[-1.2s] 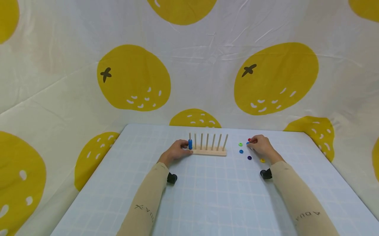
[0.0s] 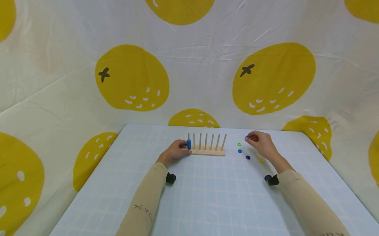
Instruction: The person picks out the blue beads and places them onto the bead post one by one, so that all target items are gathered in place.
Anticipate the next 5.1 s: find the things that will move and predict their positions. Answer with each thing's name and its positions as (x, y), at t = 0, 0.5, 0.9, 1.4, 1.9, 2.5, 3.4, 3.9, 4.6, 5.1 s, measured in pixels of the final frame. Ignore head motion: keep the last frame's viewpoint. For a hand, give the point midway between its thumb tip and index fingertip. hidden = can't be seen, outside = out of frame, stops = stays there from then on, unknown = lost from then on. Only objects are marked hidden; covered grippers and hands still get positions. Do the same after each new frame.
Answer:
blue bead: (246, 138) (237, 136) (228, 135) (218, 132) (206, 131) (190, 131) (189, 134) (189, 138) stops
right hand: (247, 139) (237, 138) (229, 136) (217, 134) (205, 134) (189, 132) (187, 136) (193, 134) (229, 140) (241, 146)

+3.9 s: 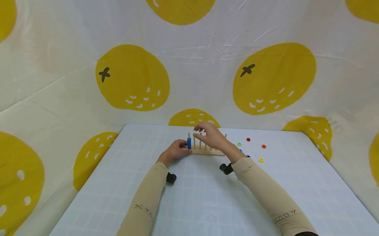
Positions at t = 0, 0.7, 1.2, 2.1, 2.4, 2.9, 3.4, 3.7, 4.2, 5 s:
blue bead: (240, 150) (240, 150) (240, 150) (240, 151) (239, 151) (235, 143) (229, 135) (224, 132) (208, 131) (190, 132)
right hand: (193, 134) (229, 140) (241, 146) (241, 153) (240, 153) (236, 145) (228, 138) (223, 134) (206, 134) (188, 133)

